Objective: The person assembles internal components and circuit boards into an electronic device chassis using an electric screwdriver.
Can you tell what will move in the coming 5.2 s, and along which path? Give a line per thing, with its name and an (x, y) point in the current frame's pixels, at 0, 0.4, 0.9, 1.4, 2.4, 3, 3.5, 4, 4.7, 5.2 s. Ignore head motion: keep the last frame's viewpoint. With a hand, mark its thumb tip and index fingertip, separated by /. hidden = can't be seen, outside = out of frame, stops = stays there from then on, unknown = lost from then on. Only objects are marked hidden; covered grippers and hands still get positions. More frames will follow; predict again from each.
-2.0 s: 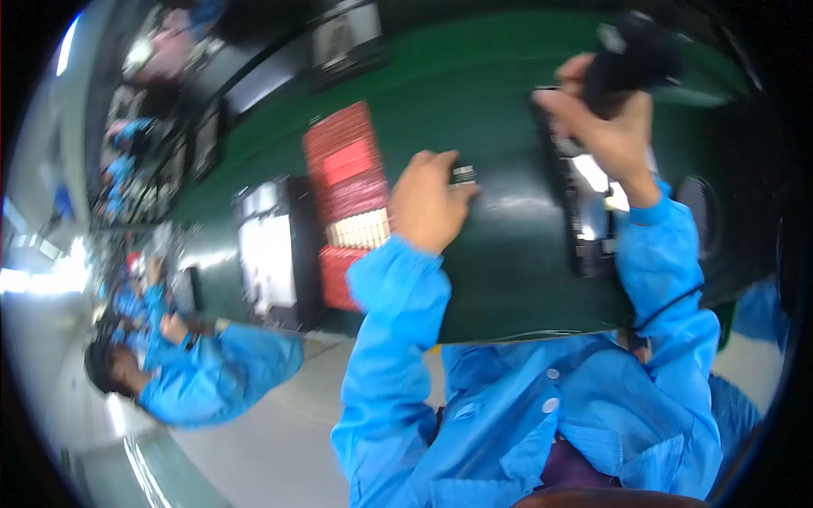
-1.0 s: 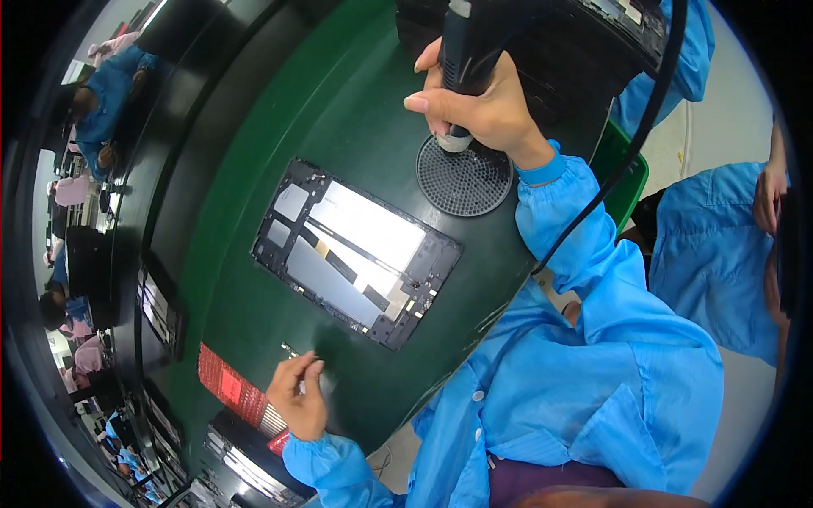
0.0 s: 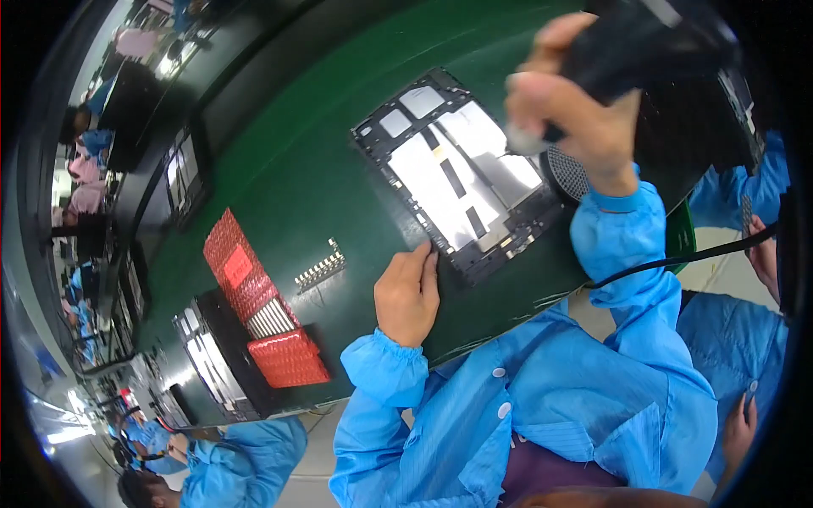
black electric screwdriver: (616, 61) (336, 72) (341, 75) (353, 64) (515, 132) (514, 111) (674, 75) (670, 75) (652, 63) (642, 71)
black tablet chassis with silver panels: (457, 175) (457, 175) (457, 175) (446, 192) (261, 85) stops
black tablet chassis with silver panels: (210, 359) (210, 359) (210, 359) (210, 359) (210, 359) (203, 369) (322, 254) (468, 196) (484, 189) (484, 189)
left hand: (428, 261)/(425, 248) (370, 261)/(367, 253) (365, 266)/(367, 254) (492, 287)/(486, 262) (260, 439)/(225, 413) (221, 424)/(198, 405) (290, 362)/(282, 336) (508, 303)/(505, 269) (435, 263)/(432, 251) (337, 310)/(328, 304)
right hand: (529, 84)/(539, 34) (301, 152)/(310, 118) (306, 148)/(315, 117) (307, 131)/(325, 107) (463, 151)/(467, 125) (453, 146)/(451, 108) (620, 72)/(622, 46) (618, 79)/(630, 59) (604, 78)/(617, 61) (589, 82)/(600, 61)

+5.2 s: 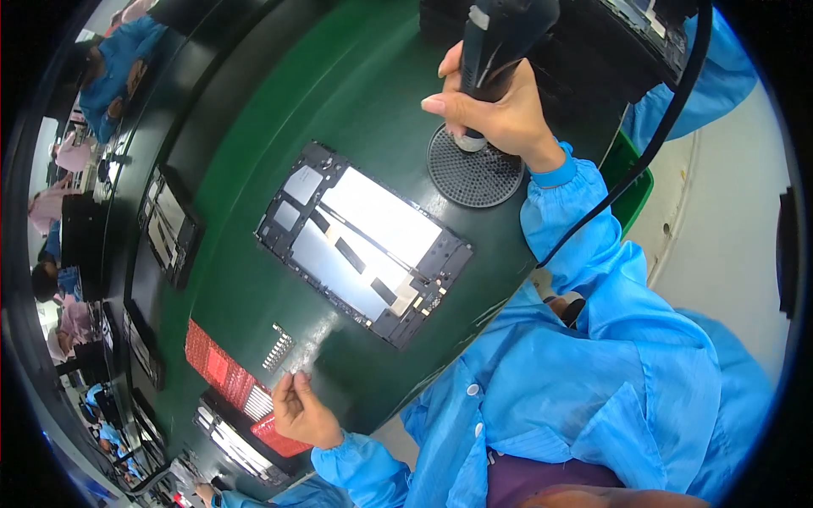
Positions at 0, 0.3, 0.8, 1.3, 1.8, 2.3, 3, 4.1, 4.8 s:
black electric screwdriver: (493, 57) (533, 45) (251, 169) (224, 201) (228, 205) (228, 209) (219, 227) (208, 208) (399, 155)
black tablet chassis with silver panels: (365, 244) (365, 244) (365, 244) (365, 244) (365, 244) (365, 244) (365, 244) (343, 289) (157, 205)
left hand: (300, 377)/(291, 374) (314, 349)/(301, 344) (321, 249)/(316, 248) (322, 250)/(316, 245) (315, 247)/(315, 244) (336, 280)/(315, 262) (331, 274)/(320, 271) (459, 336)/(439, 322) (214, 213)/(193, 203)
right hand: (430, 106)/(437, 73) (459, 90)/(459, 47) (231, 259)/(205, 204) (228, 290)/(219, 245) (234, 295)/(229, 256) (228, 288)/(212, 253) (228, 306)/(207, 271) (205, 268)/(208, 240) (346, 235)/(340, 194)

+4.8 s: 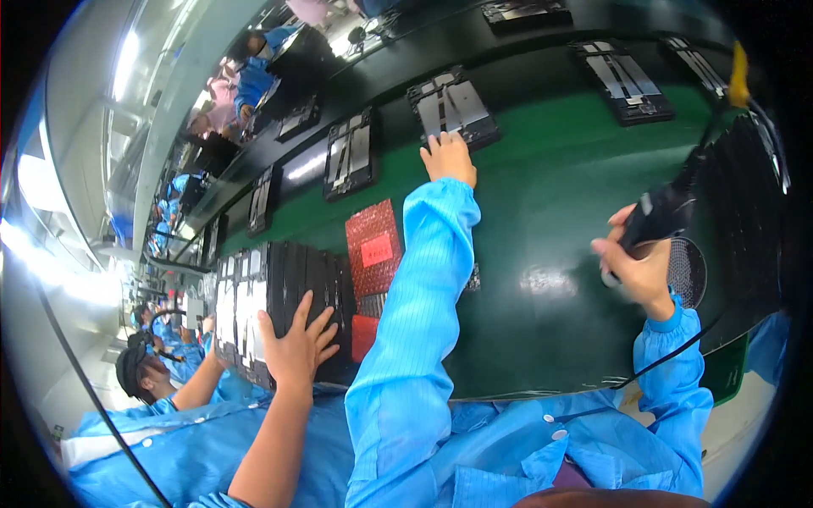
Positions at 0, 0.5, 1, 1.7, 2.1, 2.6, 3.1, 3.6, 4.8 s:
black electric screwdriver: (654, 222) (568, 280) (586, 280) (581, 272) (633, 290) (624, 293) (599, 306) (595, 299) (686, 216)
black tablet chassis with silver panels: (453, 112) (388, 149) stops
black tablet chassis with silver panels: (622, 80) (636, 82) (625, 83) (697, 64) hidden hidden (768, 206) (768, 206) hidden
black tablet chassis with silver panels: (696, 66) (696, 66) (696, 66) (696, 66) (696, 66) (696, 66) (696, 66) (662, 80) (590, 260)
left hand: (463, 156)/(452, 136) (614, 134)/(606, 106) (608, 141)/(610, 120) (678, 65)/(688, 35) unknown
right hand: (596, 241)/(610, 217) (576, 307)/(572, 283) (596, 306)/(586, 280) (587, 329)/(580, 298) (647, 371)/(616, 344) (642, 371)/(609, 349) (627, 370)/(582, 333) (634, 352)/(600, 340) (669, 278)/(641, 212)

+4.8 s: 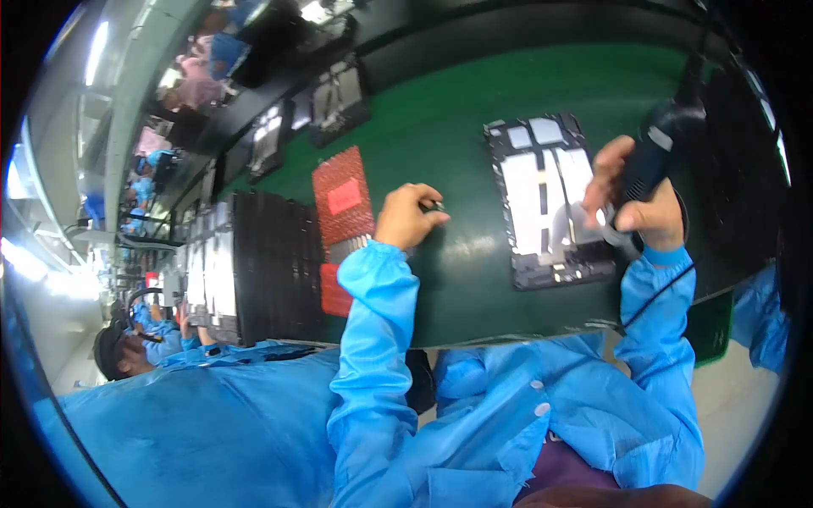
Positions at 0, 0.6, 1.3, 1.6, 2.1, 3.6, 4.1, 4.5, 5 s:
black electric screwdriver: (650, 159) (676, 157) (711, 146) (715, 156) (699, 136) (537, 88) (524, 94) stops
strip of small metal clips: (432, 206) (457, 220) (412, 216) stops
left hand: (444, 214)/(436, 196) (458, 211)/(451, 204) (531, 201)/(528, 199) (529, 202)/(526, 197) (529, 217)/(533, 205) (507, 178)/(505, 176) (505, 177)/(504, 172) stops
right hand: (628, 225)/(597, 152) (641, 213)/(629, 155) (673, 139)/(686, 128) (673, 147)/(687, 134) (657, 140)/(669, 133) (469, 134)/(487, 107) (462, 138)/(478, 113) (468, 138)/(479, 108) (462, 142)/(477, 124)

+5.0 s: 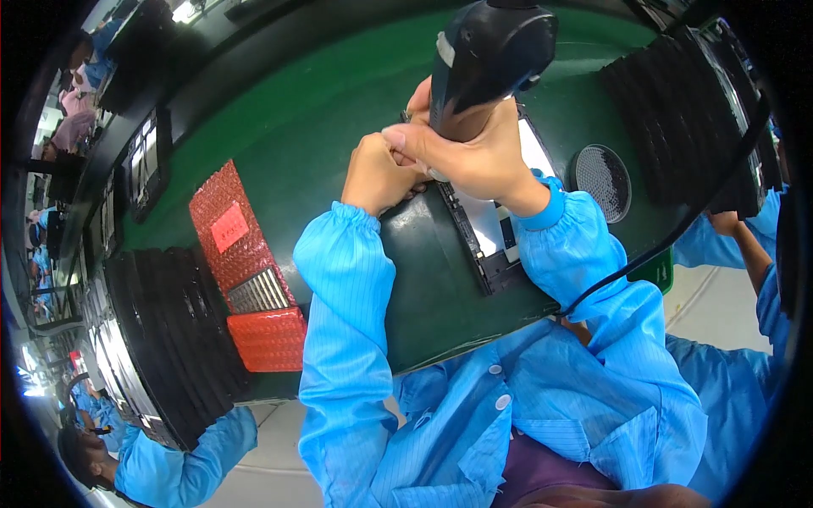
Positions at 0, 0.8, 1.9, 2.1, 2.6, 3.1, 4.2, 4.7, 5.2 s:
black electric screwdriver: (480, 74) (669, 114) (636, 85) (678, 102) (500, 49) (491, 58) (564, 128) (581, 134) (583, 134)
black tablet chassis with silver panels: (485, 203) (485, 203) (489, 192) (498, 184) (498, 201) (499, 205) (324, 32) (304, 47) (304, 47)
left hand: (429, 165)/(422, 160) (432, 72)/(417, 78) (515, 289)/(522, 262) (533, 284)/(537, 257) (474, 224)/(464, 197) (477, 226)/(466, 201) (352, 105)/(338, 95) (109, 393)/(118, 407) (138, 415)/(147, 409)
right hand: (393, 140)/(410, 112) (622, 111)/(636, 99) (593, 90)/(604, 80) (623, 87)/(636, 68) (419, 112)/(436, 78) (413, 124)/(428, 89) (500, 153)/(516, 122) (529, 147)/(538, 119) (531, 140)/(539, 116)

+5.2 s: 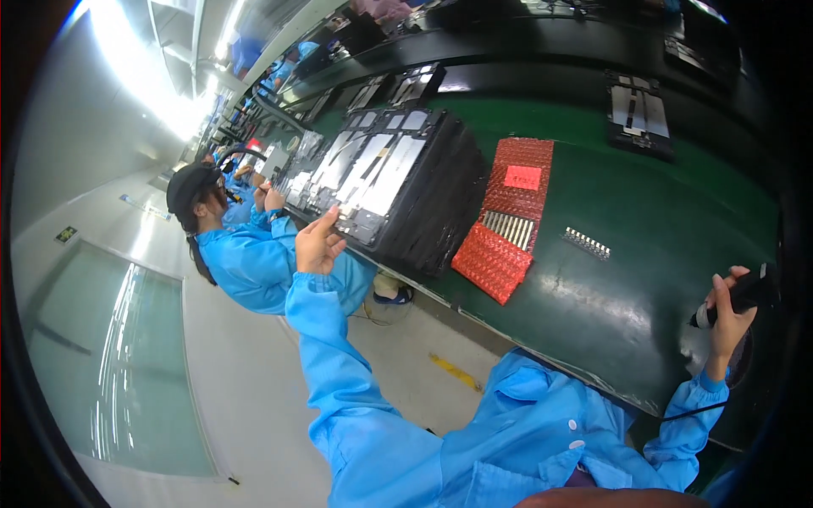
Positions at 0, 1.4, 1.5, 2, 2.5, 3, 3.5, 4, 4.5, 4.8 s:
black electric screwdriver: (743, 295) (777, 318) (776, 319) (774, 318) (773, 303) (769, 300) stops
black tablet chassis with silver panels: (379, 175) (668, 278) (668, 278) (669, 277) (683, 271) (680, 261) stops
left hand: (325, 209)/(331, 214) (615, 334)/(635, 305) (616, 333)/(636, 305) (619, 333)/(637, 306) (675, 320)/(680, 306) (671, 313)/(674, 307) stops
right hand: (718, 276)/(730, 265) (752, 304)/(761, 301) (751, 304)/(760, 302) (748, 303)/(759, 300) (734, 287)/(749, 275) (720, 282)/(743, 268) (718, 282)/(740, 271) stops

